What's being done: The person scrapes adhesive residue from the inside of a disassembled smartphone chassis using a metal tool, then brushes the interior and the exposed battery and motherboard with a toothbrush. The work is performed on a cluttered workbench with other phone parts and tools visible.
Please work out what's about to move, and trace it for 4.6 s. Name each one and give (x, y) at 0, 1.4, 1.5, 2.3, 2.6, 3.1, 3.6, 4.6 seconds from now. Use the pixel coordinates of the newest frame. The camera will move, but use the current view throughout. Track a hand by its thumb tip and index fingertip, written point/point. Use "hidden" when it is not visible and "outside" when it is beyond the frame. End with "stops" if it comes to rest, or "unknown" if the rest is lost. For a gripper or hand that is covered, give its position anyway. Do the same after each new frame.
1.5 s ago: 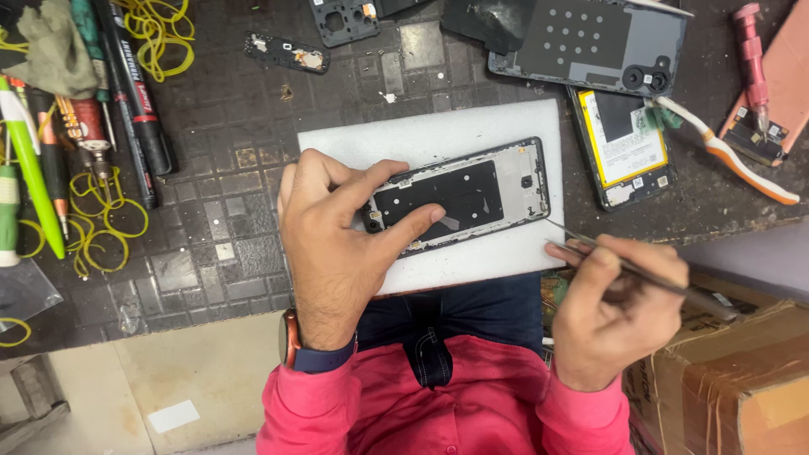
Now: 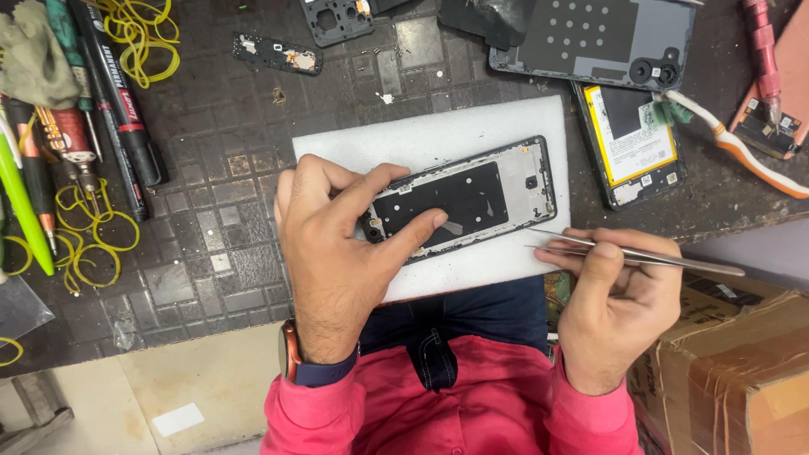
metal tweezers: (638, 255) (644, 244) (640, 242) (636, 231) (635, 230) (630, 229) (633, 227) (638, 246)
right hand: (603, 239)/(609, 233) (612, 226)/(609, 229) (610, 225)/(610, 225) (619, 220)/(610, 216) (615, 220)/(606, 216) (606, 218)/(597, 215) (614, 213)/(606, 212) (588, 226)/(607, 233)

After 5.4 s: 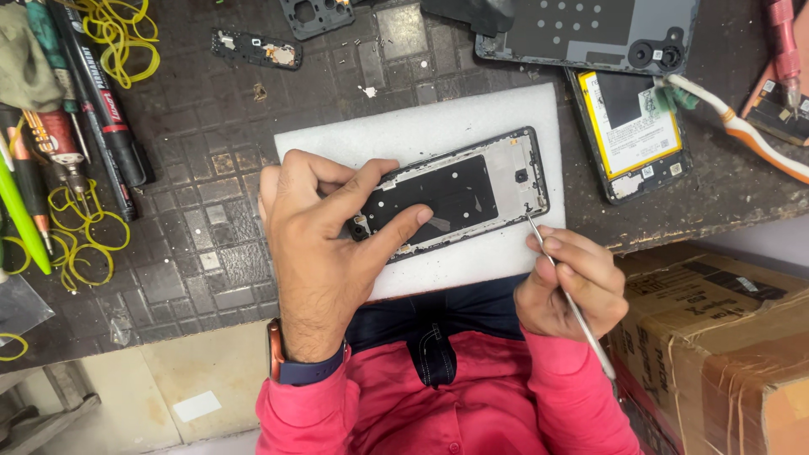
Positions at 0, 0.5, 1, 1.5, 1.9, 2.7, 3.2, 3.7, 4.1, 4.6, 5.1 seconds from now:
metal tweezers: (570, 297) (577, 300) (578, 293) (586, 293) (587, 292) (586, 294) (589, 294) (545, 263) (512, 274) (677, 220) (653, 214)
right hand: (537, 257)/(568, 261) (540, 258)/(575, 265) (539, 257)/(571, 258) (545, 253)/(576, 257) (540, 250)/(568, 259) (543, 247)/(570, 255) (548, 257)/(577, 259) (526, 237)/(530, 210) (544, 235)/(520, 217) (649, 248)/(613, 235) (610, 206)/(610, 209)

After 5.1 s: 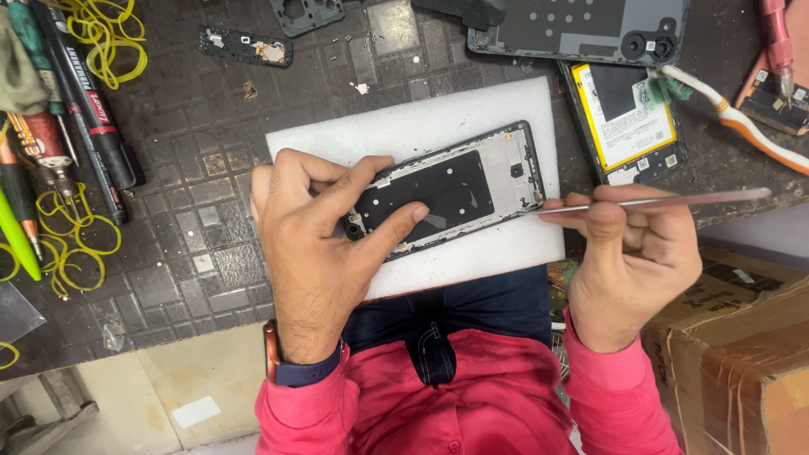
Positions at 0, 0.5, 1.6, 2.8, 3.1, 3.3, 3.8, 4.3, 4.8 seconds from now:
black and silver smartphone chassis: (445, 192) (444, 193) (444, 193) (453, 223) (441, 231) (434, 195) (353, 235) (383, 234) (394, 193)
metal tweezers: (651, 203) (642, 200) (640, 200) (641, 197) (658, 194) (662, 194) (571, 176) (607, 207) (561, 254)
white foam pad: (420, 192) (420, 192) (420, 192) (420, 192) (422, 221) (423, 215) (422, 218) (416, 202) (421, 203)
left hand: (418, 215)/(384, 161) (418, 216)/(384, 163) (419, 216)/(385, 162) (439, 245)/(407, 213) (443, 229)/(422, 196) (413, 209)/(388, 184) (344, 238)/(330, 218) (377, 232)/(359, 235) (395, 180)/(357, 167)
right hand: (607, 197)/(607, 201) (595, 192)/(600, 196) (598, 188)/(602, 192) (607, 190)/(608, 184) (624, 189)/(630, 183) (633, 184)/(646, 178) (584, 180)/(571, 166) (621, 214)/(592, 193) (510, 244)/(526, 228)

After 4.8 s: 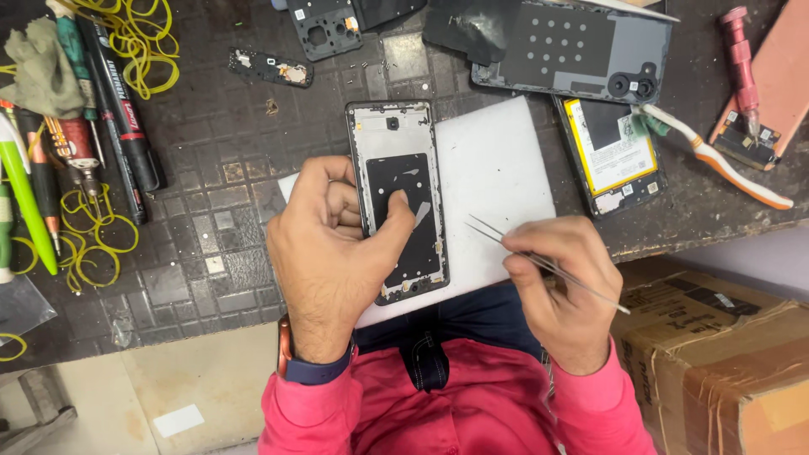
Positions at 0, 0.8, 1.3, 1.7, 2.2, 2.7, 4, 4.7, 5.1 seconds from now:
black and silver smartphone chassis: (399, 202) (402, 198) (401, 199) (401, 198) (399, 197) (400, 198) (365, 179) (369, 161) (369, 162)
metal tweezers: (549, 264) (530, 249) (501, 266) (509, 215) (499, 230) (505, 240) (553, 232) (572, 245) (554, 210)
white foam pad: (423, 212) (423, 212) (423, 212) (423, 212) (423, 212) (423, 212) (428, 209) (437, 202) (437, 192)
left hand: (401, 190)/(366, 177) (403, 190)/(369, 171) (402, 190)/(367, 167) (402, 190)/(367, 167) (399, 190)/(367, 167) (402, 192)/(368, 172) (371, 205)/(341, 193) (369, 179)/(334, 152) (372, 184)/(332, 149)
right hand: (503, 254)/(518, 239) (478, 247)/(492, 238) (467, 246)/(473, 237) (470, 227)/(473, 220) (468, 257)/(468, 244) (468, 267)/(466, 261) (509, 257)/(495, 255) (536, 246)/(531, 233) (508, 211)/(521, 212)

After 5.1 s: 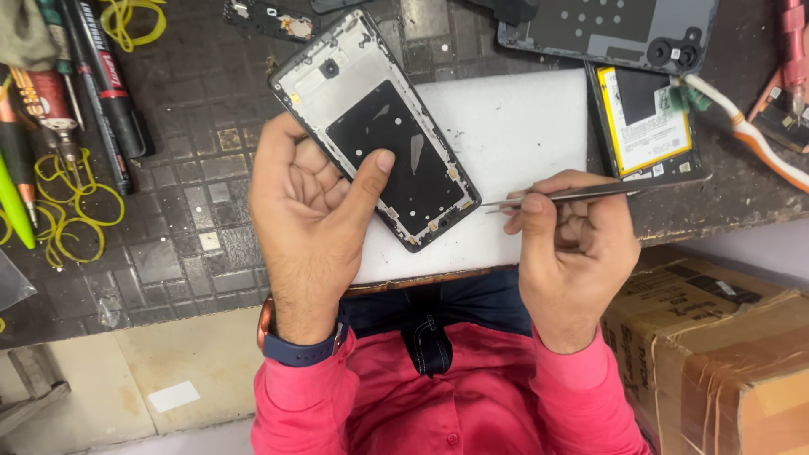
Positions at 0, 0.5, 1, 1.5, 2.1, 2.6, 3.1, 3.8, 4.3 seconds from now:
metal tweezers: (582, 193) (589, 196) (586, 210) (608, 207) (533, 230) (521, 238) (526, 234) (504, 255) (510, 238)
left hand: (380, 158)/(335, 116) (383, 160)/(334, 122) (384, 158)/(333, 121) (380, 154)/(326, 129) (372, 155)/(320, 120) (371, 157)/(317, 126) (371, 157)/(317, 126) (374, 155)/(317, 121) (373, 158)/(320, 131)
right hand: (529, 193)/(543, 195) (524, 197)/(534, 196) (514, 203)/(524, 204) (529, 197)/(545, 200) (475, 236)/(483, 228) (459, 236)/(464, 237) (461, 231)/(464, 235) (437, 239)/(440, 242) (443, 239)/(438, 244)

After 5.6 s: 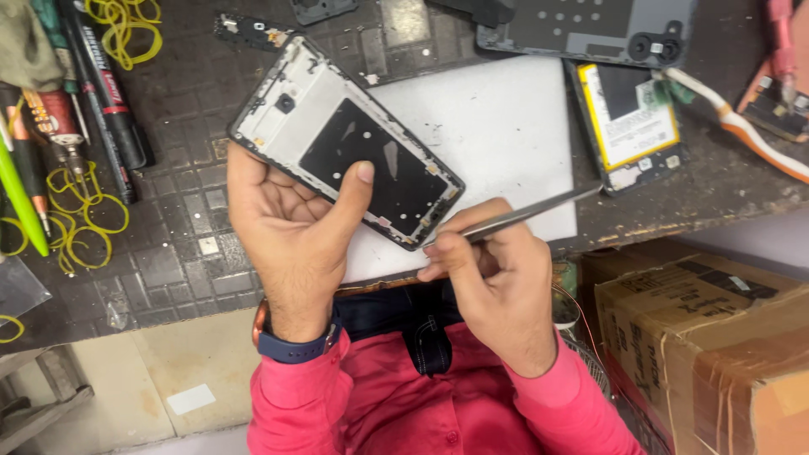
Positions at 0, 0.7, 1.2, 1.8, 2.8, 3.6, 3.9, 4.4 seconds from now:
black and silver smartphone chassis: (348, 144) (375, 161) (371, 212) (403, 170) (409, 174) stops
metal tweezers: (512, 217) (553, 208) (549, 204) (543, 208) (637, 193) (631, 186) (625, 168) (627, 197)
left hand: (361, 170)/(293, 121) (389, 182)/(253, 152) (373, 226)/(305, 162) (399, 200)/(330, 138) (398, 211)/(333, 129) (400, 208)/(337, 129) stops
right hand: (444, 234)/(445, 233) (518, 220)/(501, 223) (540, 212)/(502, 225) (545, 219)/(492, 238) (577, 182)/(589, 182) (573, 178)/(577, 177) (564, 172)/(564, 170) (568, 178)/(573, 176)

